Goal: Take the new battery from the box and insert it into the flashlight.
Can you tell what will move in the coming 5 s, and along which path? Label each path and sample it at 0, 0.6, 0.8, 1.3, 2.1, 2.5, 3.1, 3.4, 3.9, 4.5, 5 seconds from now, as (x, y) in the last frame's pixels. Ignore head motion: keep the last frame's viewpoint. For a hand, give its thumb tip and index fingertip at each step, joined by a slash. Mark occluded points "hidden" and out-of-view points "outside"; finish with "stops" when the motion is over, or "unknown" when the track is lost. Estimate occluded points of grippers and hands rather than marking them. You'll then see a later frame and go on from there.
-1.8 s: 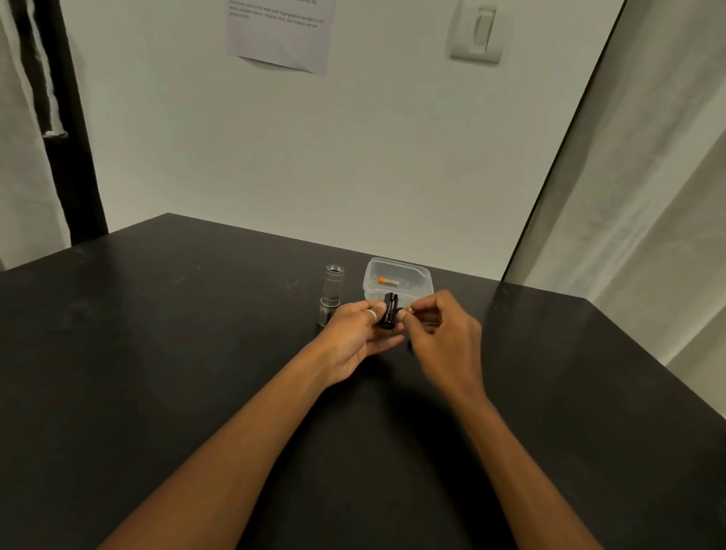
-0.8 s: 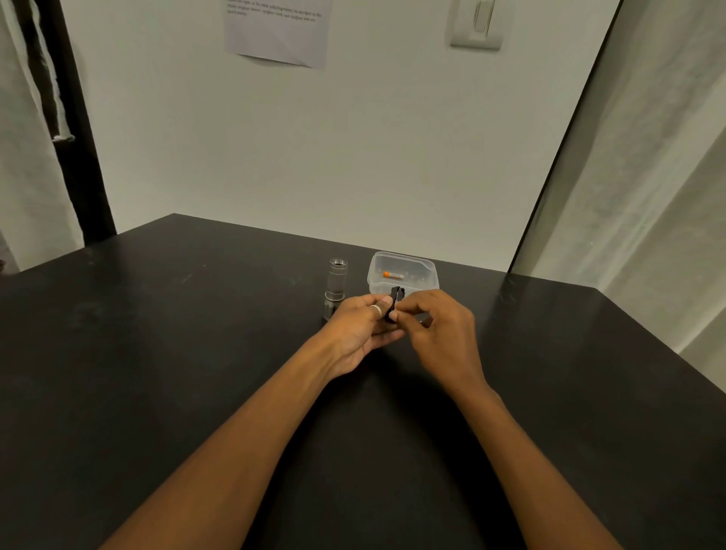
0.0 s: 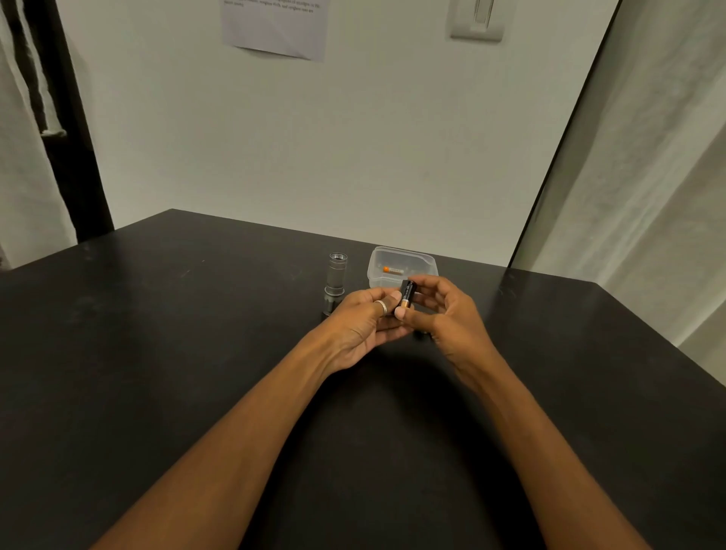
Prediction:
black battery holder: (406, 296) (403, 294) (405, 297) (402, 298) (388, 297) (390, 299) (390, 298) (392, 298) (396, 301) stops
orange and silver battery: (406, 299) (400, 298) (402, 300) (397, 301) (391, 301) (392, 302) (393, 302) (392, 302) hidden hidden hidden
orange and silver battery: (392, 270) (392, 270) (392, 270) (392, 270) (392, 270) (384, 268) (412, 245) (410, 285) (404, 298) stops
left hand: (401, 296)/(411, 294) (394, 293)/(411, 294) (402, 292)/(417, 296) (395, 292)/(412, 294) (381, 295)/(392, 294) (383, 294)/(394, 294) (385, 296)/(399, 295) (385, 296)/(401, 294) (393, 297)/(409, 294) stops
right hand: (396, 315)/(409, 280) (389, 319)/(402, 274) (392, 318)/(404, 270) (394, 319)/(404, 274) (409, 257)/(399, 260) (392, 267)/(390, 263) (418, 239)/(417, 232) (419, 283)/(420, 278) (410, 297)/(409, 296) (402, 306)/(405, 299) (413, 296)/(413, 274)

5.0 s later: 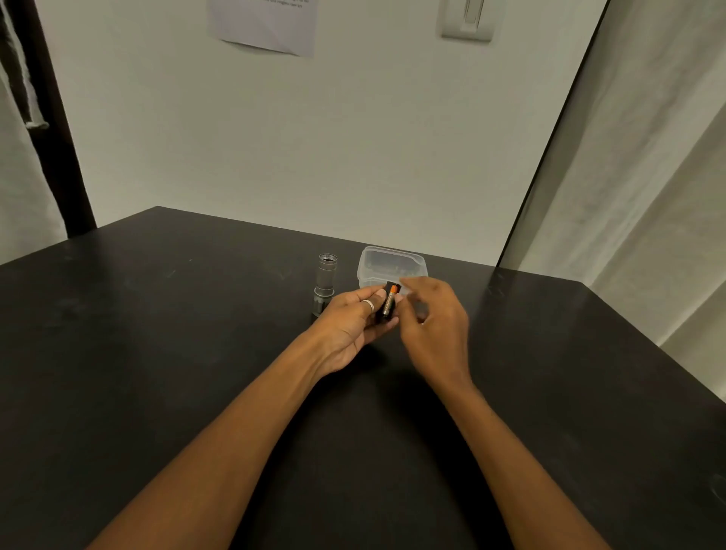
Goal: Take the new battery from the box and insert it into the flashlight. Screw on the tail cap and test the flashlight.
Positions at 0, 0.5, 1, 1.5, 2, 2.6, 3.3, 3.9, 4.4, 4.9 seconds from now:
silver flashlight body: (324, 285) (324, 285) (324, 285) (345, 274) (378, 288) (383, 296) (367, 287) stops
black battery holder: (388, 302) (396, 303) (410, 286) (419, 282) (428, 284) (411, 287) hidden hidden hidden hidden
orange and silver battery: (390, 299) (395, 305) (410, 285) hidden hidden hidden hidden hidden hidden hidden
silver flashlight tail cap: (412, 325) (412, 325) (412, 325) (412, 325) (412, 325) (412, 325) (413, 324) (418, 304) (441, 289) (429, 283)
left hand: (386, 296)/(401, 291) (394, 293)/(395, 288) (356, 268)/(325, 247) (348, 285)/(340, 270) (377, 299)/(380, 273) (380, 307)/(385, 279) (369, 296)/(369, 273) stops
right hand: (402, 297)/(403, 275) (400, 294)/(408, 276) (423, 284)/(421, 278) (433, 283)/(428, 280) (440, 284)/(436, 280) (421, 282)/(426, 273) (404, 324)/(416, 307) (412, 310)/(414, 303) (430, 289)/(442, 277) (430, 285)/(431, 270)

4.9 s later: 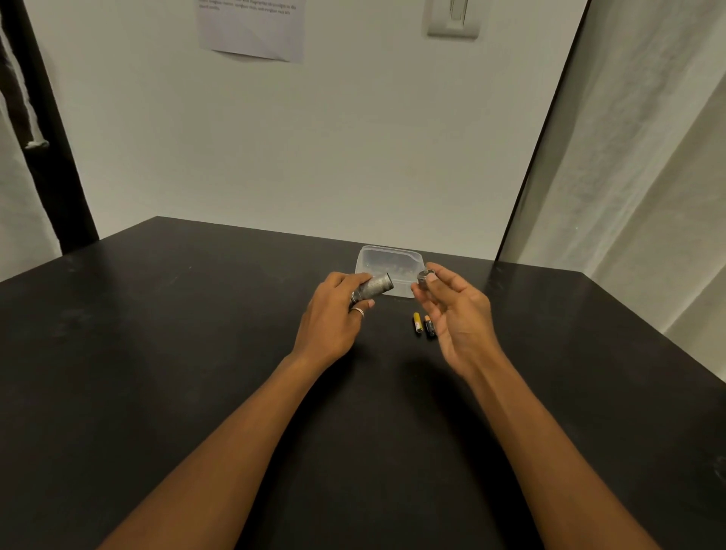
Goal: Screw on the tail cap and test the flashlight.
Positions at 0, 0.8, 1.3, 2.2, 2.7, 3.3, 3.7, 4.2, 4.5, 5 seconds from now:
silver flashlight body: (368, 289) (378, 297) stops
silver flashlight tail cap: (425, 279) (405, 292) (404, 294) (410, 300) stops
left hand: (369, 299)/(367, 273) (370, 308)/(377, 280) (371, 308)/(378, 280) (374, 308)/(383, 283) (373, 308)/(383, 282) (370, 308)/(377, 282) (371, 308)/(381, 282) (373, 310)/(376, 283) (373, 310)/(377, 286) (374, 312)/(378, 289)
right hand: (426, 281)/(427, 266) (408, 300)/(407, 280) (406, 296)/(405, 282) (413, 280)/(410, 304) (417, 285)/(410, 313) (408, 295)/(406, 293) (420, 280)/(411, 299) (414, 284)/(408, 292) (412, 287)/(407, 305) (412, 294)/(407, 295)

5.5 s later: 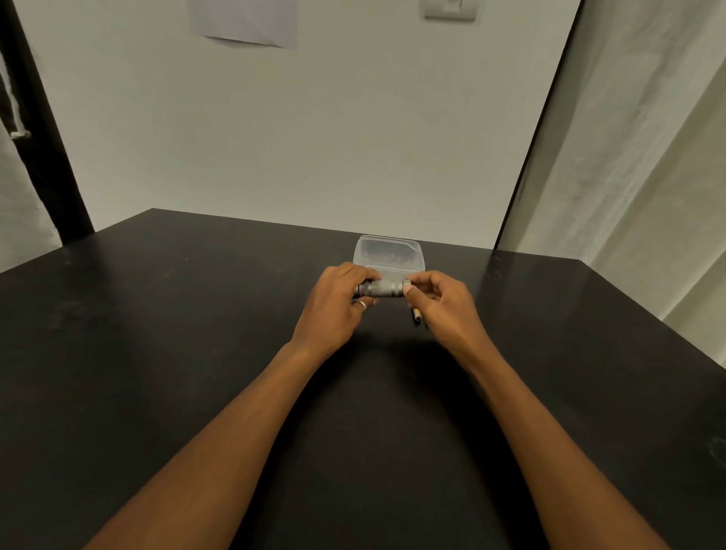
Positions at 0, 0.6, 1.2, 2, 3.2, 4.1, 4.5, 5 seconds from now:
silver flashlight body: (378, 289) (379, 289) (381, 289) (378, 289) (377, 290) (377, 293) (377, 294) (386, 277)
silver flashlight tail cap: (406, 288) (406, 289) (409, 289) (406, 289) (405, 290) (403, 293) (404, 294) (423, 278)
left hand: (372, 301)/(376, 276) (374, 301)/(378, 276) (376, 301)/(379, 278) (374, 301)/(377, 278) (374, 303)/(376, 278) (376, 303)/(378, 280) (375, 304)/(378, 280) (371, 259)/(344, 263)
right hand: (407, 284)/(405, 283) (408, 277)/(405, 294) (411, 277)/(409, 299) (408, 285)/(404, 290) (407, 281)/(403, 285) (404, 281)/(406, 295) (405, 277)/(404, 294) (407, 272)/(410, 273)

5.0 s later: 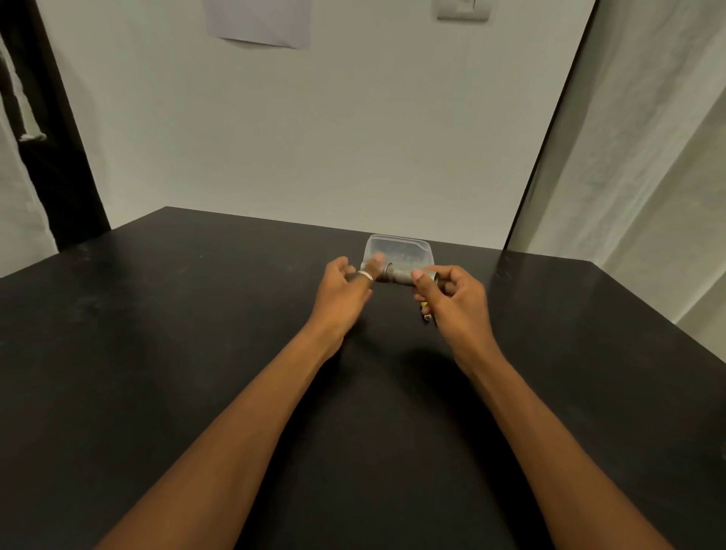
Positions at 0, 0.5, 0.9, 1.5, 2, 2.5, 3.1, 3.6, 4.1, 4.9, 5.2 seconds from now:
silver flashlight body: (397, 276) (406, 277) (406, 280) (425, 277) (428, 282) (432, 274) (431, 274) (426, 275) (430, 271) (428, 273) (427, 266)
silver flashlight tail cap: (433, 277) (440, 269) (440, 275) (461, 272) (464, 272) (467, 267) (467, 270) (462, 271) (467, 272) (467, 270) (449, 277)
left hand: (382, 258)/(355, 261) (385, 268)/(387, 274) (388, 273)/(390, 276) (328, 232)/(375, 260) (302, 233)/(361, 247) (382, 261)/(384, 262) (388, 263)/(393, 271) (396, 282)/(388, 262) (346, 244)/(377, 264) (328, 232)/(361, 256) (374, 258)/(381, 275)
right hand: (417, 271)/(421, 272) (429, 267)/(439, 268) (426, 273)/(434, 277) (447, 270)/(454, 271) (452, 268)/(461, 270) (455, 265)/(464, 268) (456, 265)/(463, 269) (452, 267)/(458, 271) (454, 270)/(454, 266) (454, 266)/(456, 266) (440, 271)/(457, 272)

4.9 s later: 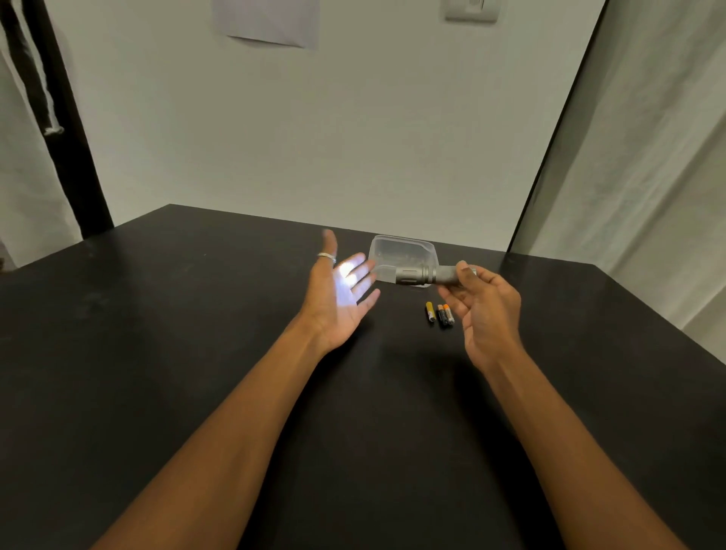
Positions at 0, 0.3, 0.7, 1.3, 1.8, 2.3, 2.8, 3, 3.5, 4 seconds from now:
silver flashlight body: (433, 274) (432, 267) (407, 276) (374, 283) (375, 286) (374, 286) (376, 285) (377, 291) (391, 253) (327, 224)
silver flashlight tail cap: (473, 272) (455, 279) (430, 287) (372, 305) (374, 309) (374, 308) (377, 302) (378, 303) (398, 227) (332, 200)
left hand: (334, 232)/(366, 256) (380, 259)/(385, 276) (386, 263)/(397, 277) (373, 269)/(381, 281) (378, 273)/(385, 283) (375, 272)/(382, 284) (376, 270)/(383, 279) (376, 270)/(369, 267) (387, 279)/(390, 265) (322, 246)/(327, 247)
right hand: (459, 267)/(462, 267) (446, 272)/(462, 274) (406, 281)/(429, 278) (377, 307)/(382, 288) (378, 310)/(384, 292) (380, 311)/(380, 291) (373, 308)/(380, 276) (370, 318)/(379, 268) (389, 245)/(383, 251) (320, 235)/(329, 226)

